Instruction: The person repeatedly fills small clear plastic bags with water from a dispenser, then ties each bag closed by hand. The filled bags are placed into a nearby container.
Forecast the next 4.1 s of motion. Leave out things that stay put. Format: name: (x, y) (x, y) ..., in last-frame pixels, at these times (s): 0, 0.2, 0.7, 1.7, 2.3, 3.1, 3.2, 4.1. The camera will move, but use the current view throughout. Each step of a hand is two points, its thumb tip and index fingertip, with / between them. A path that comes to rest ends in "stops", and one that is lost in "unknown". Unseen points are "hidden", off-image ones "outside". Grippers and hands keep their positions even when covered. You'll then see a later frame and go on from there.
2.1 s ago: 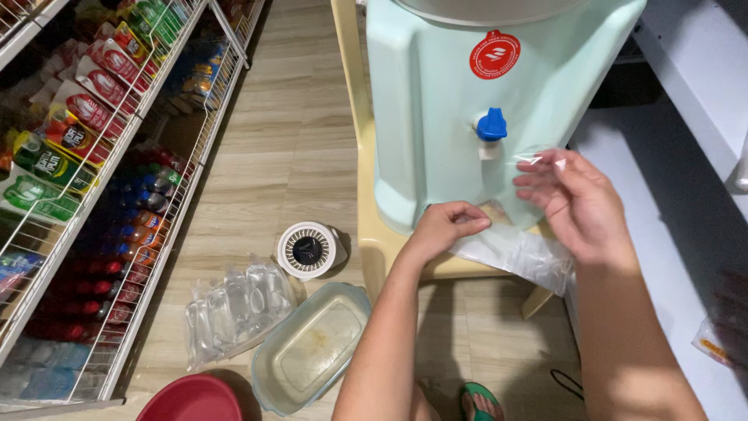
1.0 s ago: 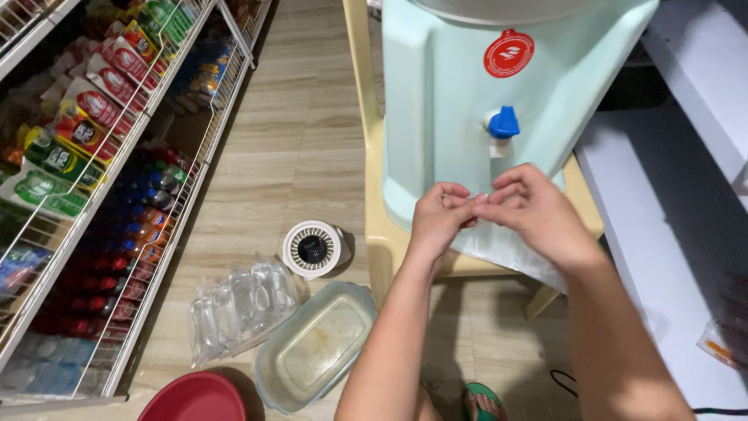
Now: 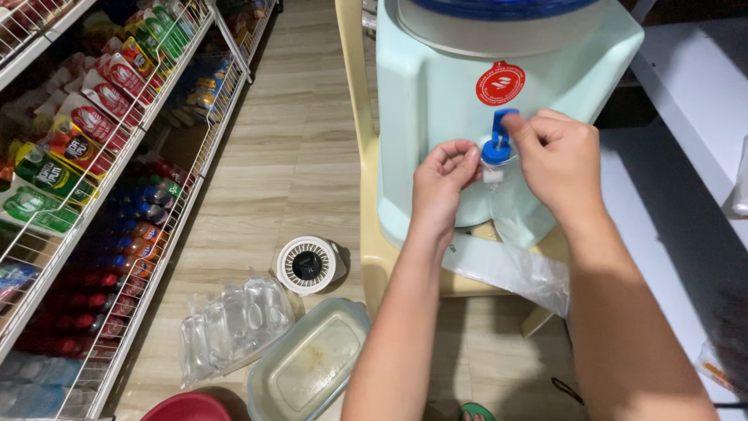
small clear plastic bag: (514, 213) (508, 204) (506, 191) (496, 204) (498, 197) stops
left hand: (474, 152)/(474, 147) (486, 158)/(480, 147) (500, 155)/(485, 134) (502, 161)/(489, 139) (497, 155)/(487, 138) stops
right hand: (502, 115)/(524, 141) (522, 110)/(520, 149) (523, 135)/(527, 136) (528, 162)/(532, 157) (516, 147)/(517, 142) stops

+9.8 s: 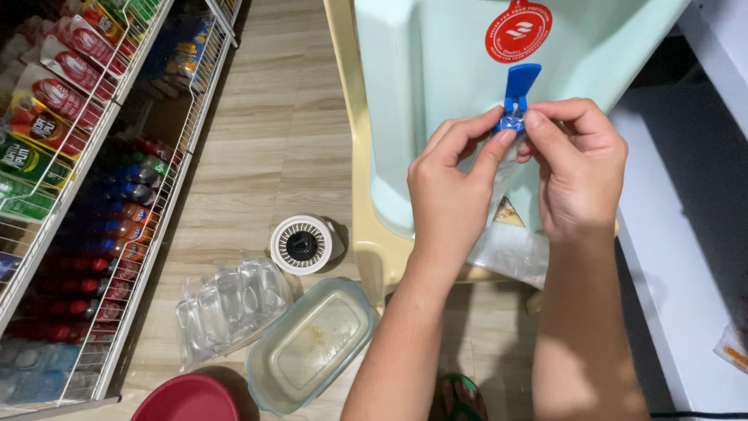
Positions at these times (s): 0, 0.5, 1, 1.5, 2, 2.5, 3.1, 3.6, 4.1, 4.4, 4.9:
blue dispenser tap lever: (521, 80) (521, 80) (521, 80) (521, 80) (521, 80) (521, 80) (513, 87) (513, 97) (514, 100) (514, 109) (513, 116)
left hand: (507, 135)/(498, 109) (503, 139)/(494, 114) (508, 137)/(498, 113) (508, 139)/(499, 113) (506, 140)/(497, 113) (501, 144)/(491, 116) (499, 139)/(492, 113) (498, 144)/(485, 119) stops
right hand: (534, 116)/(536, 111) (528, 123)/(530, 119) (534, 122)/(536, 119) (537, 130)/(539, 131) (535, 135)/(534, 120) (540, 138)/(542, 142) (525, 107)/(518, 77) (515, 106)/(516, 93) (516, 109)/(519, 94) (516, 114)/(518, 102) (519, 121)/(516, 108)

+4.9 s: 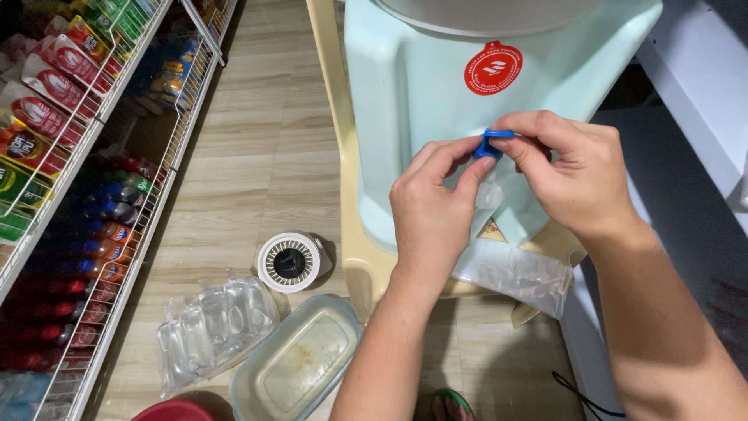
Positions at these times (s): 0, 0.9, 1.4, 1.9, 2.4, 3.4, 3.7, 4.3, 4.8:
small clear plastic bag: (486, 201) (476, 224) (454, 314) (468, 324) (484, 297) (421, 230) (439, 228) (455, 230) (436, 218)
left hand: (488, 158)/(477, 138) (470, 175)/(472, 164) (482, 240)/(476, 194) (477, 253)/(510, 290) (505, 225)/(520, 247) (337, 167)/(358, 170) (369, 161)/(386, 169) (415, 165)/(439, 176) (364, 170)/(383, 167)
right hand: (504, 138)/(501, 125) (524, 184)/(540, 171) (486, 253)/(485, 237) (500, 259)/(495, 256) (534, 195)/(534, 174) (469, 267)/(487, 244) (489, 256)/(490, 226) (457, 260)/(465, 270) (483, 250)/(495, 218)

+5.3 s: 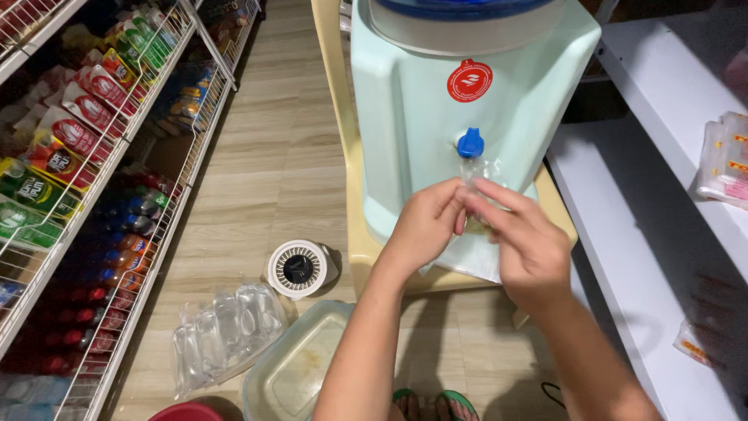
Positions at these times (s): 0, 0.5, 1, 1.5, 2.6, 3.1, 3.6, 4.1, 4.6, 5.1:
small clear plastic bag: (464, 222) (479, 228) (469, 230) (450, 239) (461, 263) (452, 256) (448, 260) (443, 236) (444, 224) (439, 218)
left hand: (457, 198)/(464, 211) (479, 209)/(477, 222) (469, 210)/(471, 221) (448, 206)/(459, 218) (462, 235)/(461, 223) (446, 234)/(437, 228) (457, 217)/(429, 229) (434, 199)/(435, 211) (435, 230)/(448, 208) (439, 242)/(446, 208)
right hand: (499, 227)/(473, 201) (498, 214)/(495, 215) (487, 218)/(483, 204) (481, 218)/(477, 203) (467, 201)/(462, 201) (457, 213)/(459, 211) (456, 208)/(454, 208) (448, 195)/(457, 201) (452, 200)/(458, 206) (453, 210)/(453, 209)

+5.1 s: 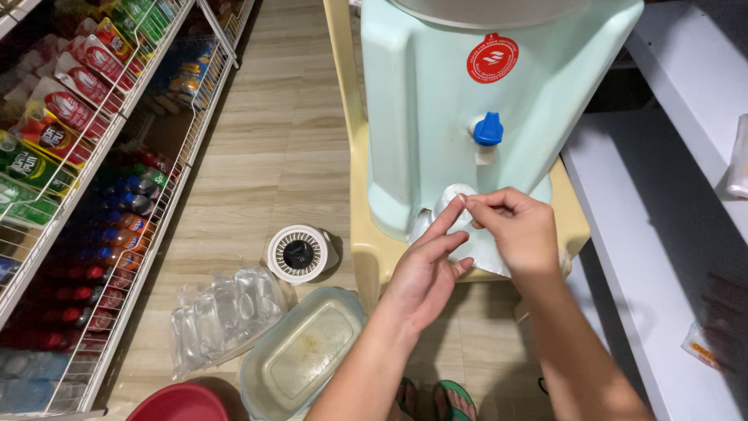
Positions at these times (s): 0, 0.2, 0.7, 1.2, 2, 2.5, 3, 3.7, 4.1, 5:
small clear plastic bag: (456, 210) (451, 206) (450, 211) (453, 224) (451, 225) (448, 227) (449, 226) (311, 275) (336, 323) hidden
left hand: (455, 237)/(463, 200) (451, 234)/(457, 197) (447, 225)/(457, 199) (452, 211)/(446, 203) (444, 206)/(442, 203) (442, 201)/(439, 201) (441, 200)/(440, 198) (320, 291)/(293, 253) (336, 317)/(309, 297) (326, 262)/(319, 257)
right hand: (471, 202)/(471, 202) (461, 209)/(463, 204) (459, 208)/(462, 208) (459, 206)/(454, 205) (455, 202)/(459, 198) (450, 212)/(451, 204) (456, 207)/(459, 200) (326, 286)/(315, 259) (339, 281)/(328, 259) (465, 230)/(467, 225)

